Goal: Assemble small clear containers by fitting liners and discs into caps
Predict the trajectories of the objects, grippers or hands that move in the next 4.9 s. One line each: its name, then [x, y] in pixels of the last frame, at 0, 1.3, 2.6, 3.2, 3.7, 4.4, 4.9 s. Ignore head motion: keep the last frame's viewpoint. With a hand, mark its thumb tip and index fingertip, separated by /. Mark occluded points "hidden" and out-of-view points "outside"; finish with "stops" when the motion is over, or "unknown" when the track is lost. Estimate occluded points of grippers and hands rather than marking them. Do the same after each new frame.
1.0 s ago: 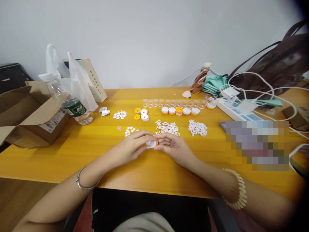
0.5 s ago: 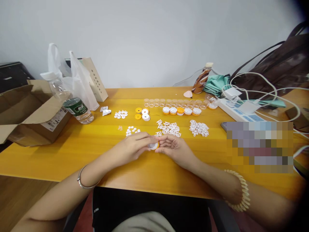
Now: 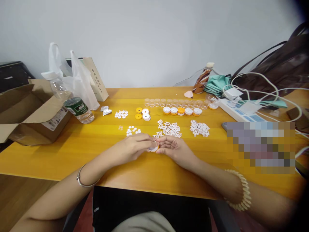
white and orange round cap: [154, 148] [151, 150] [149, 153] stops
small white cut-out plastic piece: hidden hidden [193, 123] [187, 112] [168, 127] [158, 135] [157, 136]
small white cut-out plastic piece: hidden hidden hidden [156, 137] [156, 134] [152, 133] [152, 137]
left hand: [149, 148]/[157, 149] [151, 156]/[158, 148] [148, 159]/[151, 156] [154, 139]/[155, 137] [152, 136]/[155, 137] [150, 135]/[154, 130] [151, 142]/[157, 133]
right hand: [156, 152]/[155, 144] [174, 127]/[175, 127] [192, 121]/[193, 117] [187, 114]/[187, 110] [169, 127]/[170, 125] [160, 138]/[159, 133] [159, 140]/[158, 134]

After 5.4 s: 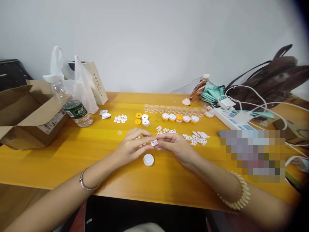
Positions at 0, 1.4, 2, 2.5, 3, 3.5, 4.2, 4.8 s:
left hand: [150, 146]/[157, 138] [151, 147]/[155, 139] [153, 145]/[154, 144] [152, 147]/[153, 144] [152, 148]/[154, 145] [152, 149]/[152, 145] [154, 149]/[153, 149] [151, 151]/[156, 147]
right hand: [157, 142]/[154, 139] [157, 142]/[156, 140] [157, 143]/[158, 140] [157, 148]/[154, 141] [158, 149]/[154, 142] [158, 149]/[156, 142] [156, 151]/[157, 147] [158, 144]/[155, 137]

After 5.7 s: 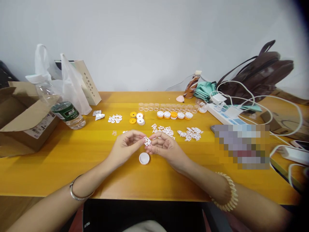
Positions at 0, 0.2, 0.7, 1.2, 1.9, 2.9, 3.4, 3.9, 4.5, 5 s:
small white cut-out plastic piece: [148, 142] [156, 131] [161, 126] [157, 129] [154, 132] [151, 138] [151, 140] [149, 141] [150, 138] [142, 152]
small white cut-out plastic piece: [147, 141] [155, 130] [160, 126] [156, 128] [153, 131] [151, 138] [150, 140] [149, 141] [149, 138] [142, 151]
small white cut-out plastic piece: hidden hidden [153, 138] [150, 137] [146, 137] [145, 134] [148, 139] [148, 140] [149, 137] [141, 151]
left hand: [146, 140]/[145, 138] [143, 136]/[144, 133] [152, 140]/[155, 137] [153, 139]/[154, 138] [145, 139]/[143, 140] [147, 137]/[150, 130] [150, 142]/[155, 138] [152, 144]/[155, 138] [152, 140]/[150, 138] [143, 155]/[144, 153]
right hand: [150, 147]/[151, 139] [159, 135]/[160, 130] [165, 129]/[166, 124] [159, 135]/[161, 129] [156, 138]/[156, 129] [154, 143]/[153, 137] [154, 144]/[153, 138] [154, 141]/[153, 139] [153, 141]/[154, 141] [145, 167]/[147, 156]

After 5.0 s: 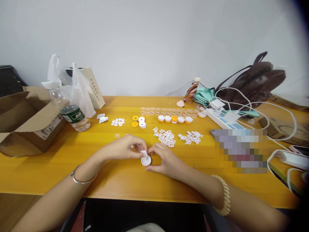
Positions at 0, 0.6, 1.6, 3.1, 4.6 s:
white and orange round cap: [146, 160] [147, 160] [151, 152] [154, 148] [151, 154]
small white cut-out plastic piece: [144, 153] [146, 158] [151, 149] [153, 144] [151, 150]
small white cut-out plastic piece: [144, 153] [146, 158] [151, 149] hidden hidden
small white cut-out plastic piece: [143, 153] [145, 157] [151, 149] hidden hidden
clear plastic dome cover: [143, 112] [143, 112] [143, 111] [152, 142] [149, 149]
left hand: [145, 156]/[146, 154] [146, 160]/[146, 161] [143, 112]/[144, 106] [151, 144]/[152, 136] [151, 150]/[154, 142]
right hand: [147, 168]/[148, 158] [147, 165]/[149, 160] [149, 159]/[149, 151] [151, 153]/[149, 148] [150, 158]/[149, 157]

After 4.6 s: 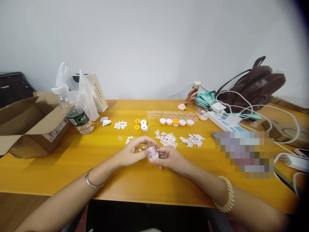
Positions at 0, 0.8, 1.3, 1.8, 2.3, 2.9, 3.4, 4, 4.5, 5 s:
white and orange round cap: [154, 157] [155, 152] [155, 153] [155, 152] [156, 154] [156, 160] [154, 154] [158, 171] [156, 153] [159, 151]
small white cut-out plastic piece: [153, 153] [154, 149] [154, 149] [154, 148] [155, 149] [156, 153] [154, 148] [157, 160] [155, 146] [155, 145]
clear plastic dome cover: [152, 151] [153, 147] [153, 148] [153, 147] [153, 148] [156, 152] [153, 146] [155, 159] [153, 144] [153, 144]
left hand: [153, 153]/[156, 144] [153, 153]/[151, 133] [153, 153]/[153, 133] [154, 152]/[151, 131] [156, 151]/[155, 147] [153, 164]/[161, 154] [154, 156]/[161, 149] [152, 169]/[166, 164] [153, 154]/[161, 144] [156, 153]/[161, 142]
right hand: [152, 161]/[151, 159] [153, 159]/[151, 155] [153, 160]/[151, 156] [154, 157]/[152, 155] [153, 159]/[155, 159] [158, 164]/[154, 162] [155, 159]/[154, 159] [167, 170]/[153, 168] [162, 145]/[152, 154] [163, 141]/[153, 155]

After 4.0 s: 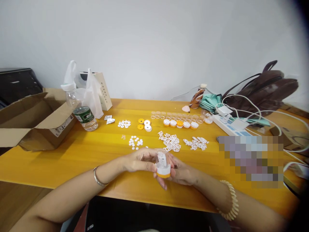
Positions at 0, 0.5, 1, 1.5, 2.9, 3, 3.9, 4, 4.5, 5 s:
white and orange round cap: [164, 171] [162, 153] [164, 151] [162, 147] [215, 124] stops
small white cut-out plastic piece: [162, 160] [160, 146] [160, 145] hidden hidden hidden hidden hidden hidden hidden
clear plastic dome cover: [162, 159] [159, 144] [159, 143] [162, 145] [216, 120] stops
left hand: [158, 169]/[171, 165] [159, 154]/[166, 145] [161, 153]/[167, 143] [161, 154]/[166, 139] [186, 189]/[197, 174] [206, 210]/[210, 183] [120, 121]/[87, 102] [117, 117]/[93, 101] [122, 123]/[124, 123] [122, 124]/[122, 123]
right hand: [172, 171]/[157, 168] [168, 146]/[156, 155] [169, 142]/[157, 155] [160, 151]/[159, 145] unknown

